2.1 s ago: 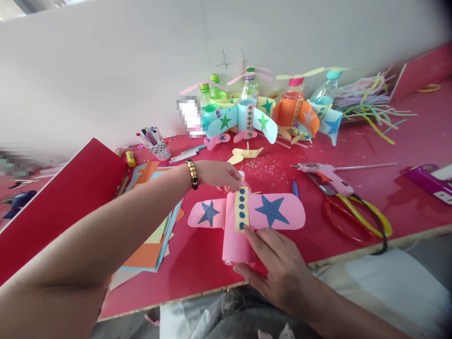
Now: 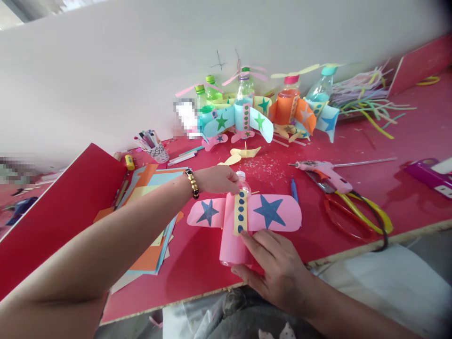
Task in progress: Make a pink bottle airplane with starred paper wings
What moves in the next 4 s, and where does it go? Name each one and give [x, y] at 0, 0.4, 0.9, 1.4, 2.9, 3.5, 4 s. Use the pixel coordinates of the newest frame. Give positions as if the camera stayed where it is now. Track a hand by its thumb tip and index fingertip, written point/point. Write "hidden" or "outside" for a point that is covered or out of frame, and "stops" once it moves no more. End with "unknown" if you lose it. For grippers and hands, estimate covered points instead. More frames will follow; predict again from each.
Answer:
pink bottle airplane with starred wings: [236, 220] [236, 221] [236, 220] [236, 220] [232, 218] [230, 210] [225, 208]
left hand: [243, 192]/[237, 191] [242, 192]/[237, 189] [240, 193]/[234, 191] [245, 192]/[241, 188] [235, 216]/[243, 206] [234, 217]/[241, 209] [233, 225]/[240, 212]
right hand: [238, 264]/[241, 235] [238, 265]/[240, 236] [238, 264]/[240, 236] [239, 264]/[241, 235] [244, 274]/[246, 236] [254, 243]/[248, 229] [253, 236]/[243, 228]

